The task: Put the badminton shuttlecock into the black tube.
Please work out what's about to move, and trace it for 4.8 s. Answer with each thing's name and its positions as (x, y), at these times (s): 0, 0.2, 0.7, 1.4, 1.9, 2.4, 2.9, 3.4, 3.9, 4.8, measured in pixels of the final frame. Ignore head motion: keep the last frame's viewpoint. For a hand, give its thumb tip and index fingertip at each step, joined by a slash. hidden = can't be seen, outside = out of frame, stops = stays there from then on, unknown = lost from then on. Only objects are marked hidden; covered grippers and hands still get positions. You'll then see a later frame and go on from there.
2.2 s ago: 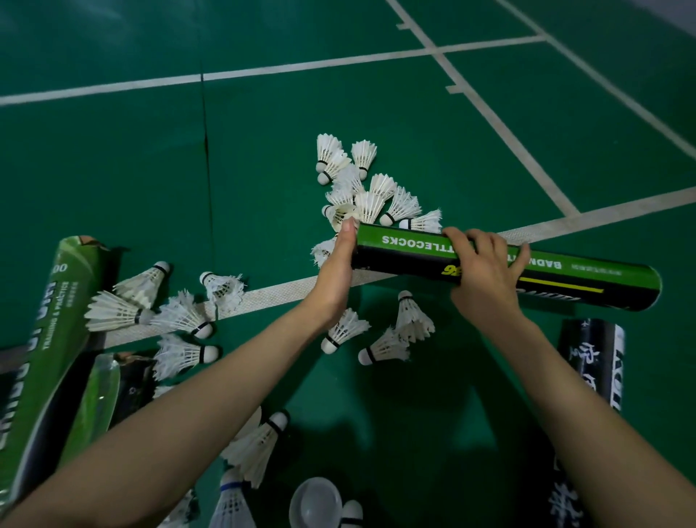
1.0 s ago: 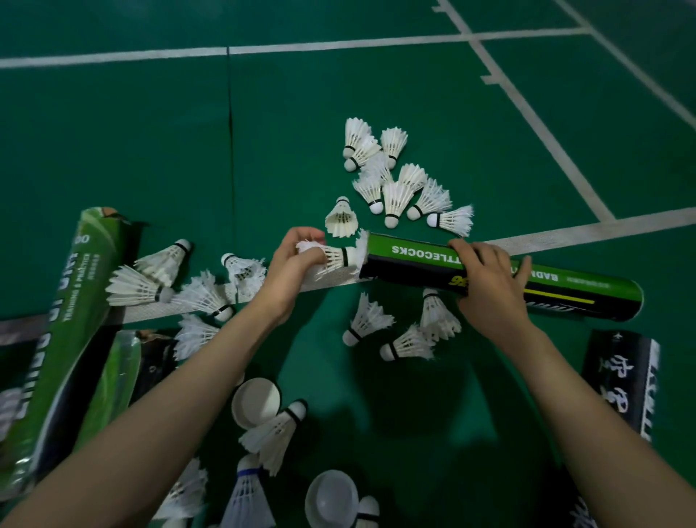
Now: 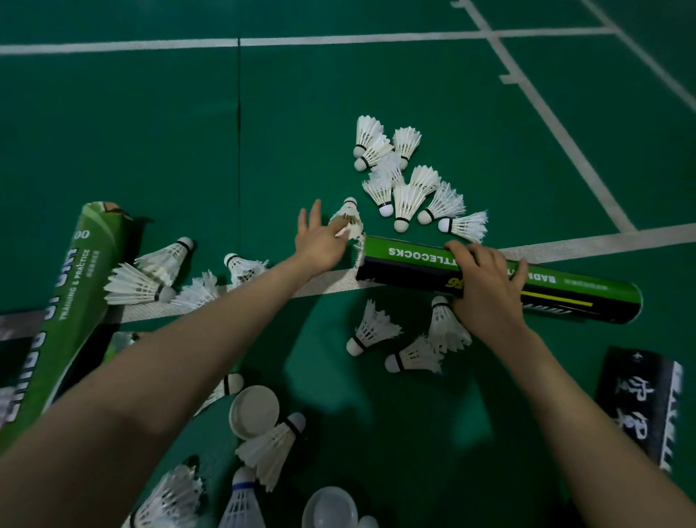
green and black Hangyu tube: (498, 280) (500, 278) (517, 283) (518, 284) (516, 291) (506, 299) (504, 299) (500, 293) (516, 289) (523, 301)
white feather shuttlecock: (347, 218) (351, 218) (333, 230) (339, 265) hidden hidden hidden hidden hidden hidden
white feather shuttlecock: (372, 329) (372, 329) (372, 329) (372, 329) (372, 329) (377, 317) (311, 254) (350, 260) hidden hidden
white feather shuttlecock: (414, 357) (414, 357) (414, 357) (414, 357) (414, 357) (414, 357) (414, 357) (414, 357) (414, 357) (359, 319)
left hand: (346, 231)/(347, 220) (341, 239)/(337, 218) (307, 219)/(325, 228) (322, 240)/(323, 218) (333, 246)/(357, 239) (377, 330)/(369, 306) (319, 259)/(295, 245) (338, 251)/(330, 216) (369, 251)/(372, 233) (375, 326)/(365, 298)
right hand: (465, 296)/(451, 241) (471, 295)/(462, 238) (482, 304)/(472, 243) (476, 308)/(463, 241) (483, 313)/(464, 245) (477, 322)/(461, 258) (474, 319)/(462, 254) (469, 315)/(460, 250) (486, 312)/(473, 245) (496, 325)/(482, 261)

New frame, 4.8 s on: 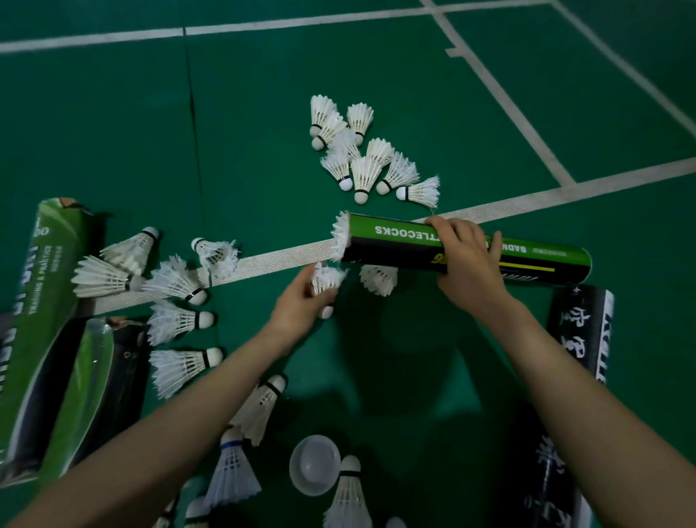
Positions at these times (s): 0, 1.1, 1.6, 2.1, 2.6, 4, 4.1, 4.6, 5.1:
green and black Hangyu tube: (468, 249) (445, 241) (460, 248) (468, 238) (458, 238) (384, 237) (385, 233) (381, 236) (311, 176)
white feather shuttlecock: (325, 285) (306, 213) hidden hidden hidden hidden hidden hidden hidden
white feather shuttlecock: (380, 279) (380, 279) (380, 279) (388, 268) (320, 245) hidden hidden hidden hidden
left hand: (340, 289)/(329, 265) (311, 222)/(301, 200) (339, 220)/(323, 204) (409, 286)/(371, 263) (335, 268)/(313, 246) (244, 206)/(233, 170) (256, 200)/(240, 162) (266, 195)/(248, 156) (328, 47)/outside
right hand: (447, 275)/(429, 218) (423, 268)/(410, 211) (439, 270)/(422, 215) (452, 262)/(442, 207) (442, 264)/(430, 210) (374, 266)/(358, 207) (374, 263)/(358, 204) (370, 266)/(352, 207) (291, 214)/(324, 137)

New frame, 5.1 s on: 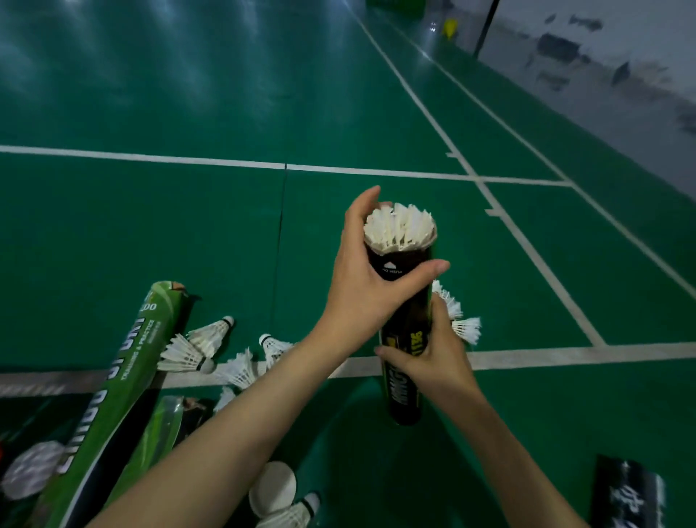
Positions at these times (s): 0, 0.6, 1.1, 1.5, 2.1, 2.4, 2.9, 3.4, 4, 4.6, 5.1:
green and black Hangyu tube: (403, 327) (465, 349) (492, 370) (471, 364) (465, 365) (465, 361) (460, 360) (453, 352) (476, 368) (409, 376) (431, 431)
left hand: (444, 264)/(387, 195) (517, 248)/(509, 229) (539, 299)/(551, 279) (508, 286)/(512, 284) (504, 322)/(505, 266) (498, 336)/(506, 269) (493, 335)/(501, 260) (490, 314)/(485, 241) (450, 291)/(427, 259) (317, 354)/(335, 352) (318, 450)/(324, 439)
right hand: (373, 346)/(408, 291) (504, 257)/(493, 227) (508, 309)/(501, 295) (512, 362)/(496, 297) (496, 335)/(484, 312) (500, 338)/(502, 321) (503, 329)/(487, 320) (492, 308)/(484, 299) (440, 239)/(425, 225) (400, 404)/(382, 340) (403, 457)/(374, 403)

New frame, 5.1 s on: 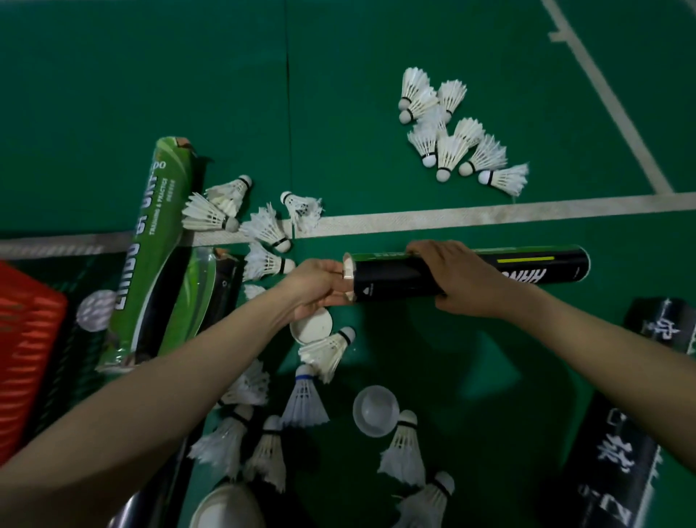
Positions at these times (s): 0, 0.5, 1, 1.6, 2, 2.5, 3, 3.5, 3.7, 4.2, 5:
green and black Hangyu tube: (468, 272) (463, 269) (461, 269) (463, 245) (464, 238) (463, 239) (464, 247) (463, 252) (461, 254) (456, 252) (382, 175)
white tube lid: (311, 326) (311, 326) (309, 323) (344, 235) (344, 230) (344, 225) (344, 220) hidden hidden hidden hidden
left hand: (352, 291)/(358, 280) (353, 283)/(353, 271) (308, 295)/(308, 292) (331, 230)/(335, 217) (352, 202)/(359, 187) (349, 199)/(348, 178) (378, 227)/(349, 185) (376, 219)/(354, 192) (386, 218)/(360, 190) (370, 254)/(355, 222) (310, 233)/(306, 228)
right hand: (437, 297)/(408, 249) (424, 298)/(396, 251) (422, 296)/(394, 251) (421, 270)/(409, 217) (421, 264)/(406, 207) (413, 268)/(398, 207) (411, 272)/(392, 212) (406, 268)/(389, 210) (405, 269)/(387, 214) (408, 284)/(378, 230) (325, 200)/(328, 206)

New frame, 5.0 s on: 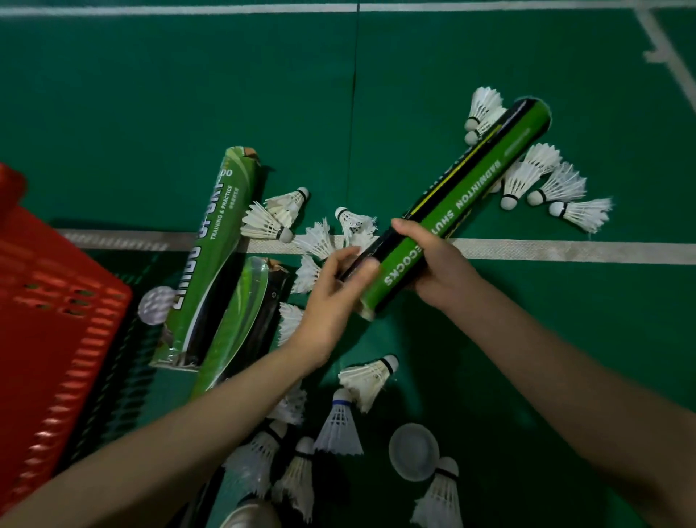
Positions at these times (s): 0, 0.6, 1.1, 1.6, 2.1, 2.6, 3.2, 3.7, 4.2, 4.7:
green and black Hangyu tube: (451, 205) (430, 172) (421, 197) (296, 238) (241, 299) (248, 298) (259, 296) (276, 313) (291, 347) (299, 327)
white tube lid: hidden hidden (325, 267) (254, 352) hidden hidden hidden hidden hidden hidden
white feather shuttlecock: (290, 321) (290, 321) (290, 321) (290, 321) (290, 321) (309, 337) (391, 257) stops
white feather shuttlecock: (289, 405) (289, 405) (289, 405) (289, 405) (289, 405) (276, 408) (353, 321) stops
white feather shuttlecock: (257, 456) (257, 456) (257, 456) (257, 456) (257, 456) (257, 456) (257, 456) (317, 418) (391, 326) (392, 322)
worn feather shuttlecock: (297, 477) (297, 477) (297, 477) (297, 477) (297, 477) (297, 477) (297, 477) (343, 480) (359, 462) (359, 462)
left hand: (370, 259)/(365, 251) (310, 235)/(324, 232) (313, 231)/(333, 233) (315, 298)/(294, 263) (273, 323)/(239, 274) (275, 319)/(242, 274) (281, 320)/(247, 270) (295, 342)/(262, 285) (311, 380)/(270, 316) (313, 371)/(287, 299)
right hand: (386, 224)/(388, 229) (353, 195)/(375, 206) (353, 198)/(369, 215) (322, 228)/(327, 241) (284, 286)/(300, 280) (295, 417)/(279, 397) (281, 452)/(247, 429) (343, 447)/(328, 412) (396, 353)/(396, 310) (389, 330)/(388, 309)

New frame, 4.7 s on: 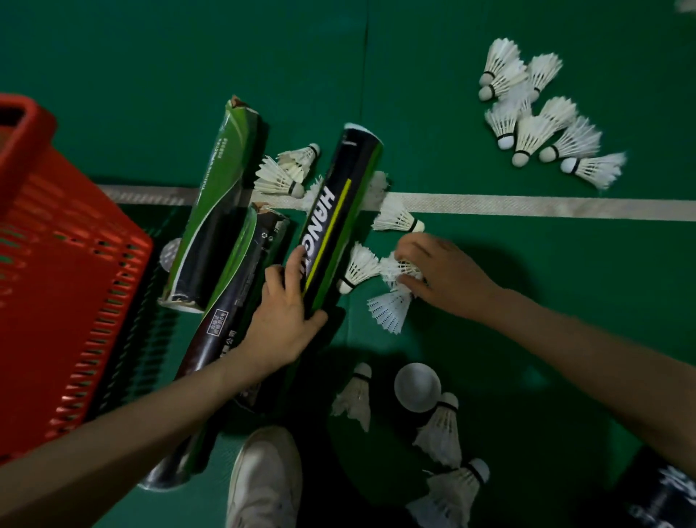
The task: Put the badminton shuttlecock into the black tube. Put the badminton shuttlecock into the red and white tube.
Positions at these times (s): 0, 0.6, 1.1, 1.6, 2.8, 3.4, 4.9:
green and black Hangyu tube: (313, 261) (261, 246) (282, 264) (321, 255) stops
red, white and black tube: (658, 492) (658, 492) (658, 492) (658, 492) (605, 351) (624, 162) (594, 233)
ragged white shuttlecock: (375, 188) (375, 188) (407, 135) (381, 122) stops
white feather shuttlecock: (313, 194) (321, 190) (385, 150) (405, 159) stops
white feather shuttlecock: hidden (315, 220) (374, 202) (382, 201) stops
white feather shuttlecock: (400, 269) (399, 270) (399, 270) (399, 270) (399, 270) hidden (406, 241)
left hand: (325, 311)/(300, 244) (292, 289)/(253, 227) (317, 284)/(292, 234) (453, 224)/(454, 205) (575, 253)/(558, 247) (533, 177)/(511, 141) (404, 237)/(404, 222)
right hand: (397, 277)/(397, 257) (316, 235)/(311, 199) (375, 194)/(377, 178) (496, 222)/(492, 208) (583, 273)/(620, 252) (571, 206)/(578, 134) (508, 269)/(500, 219)

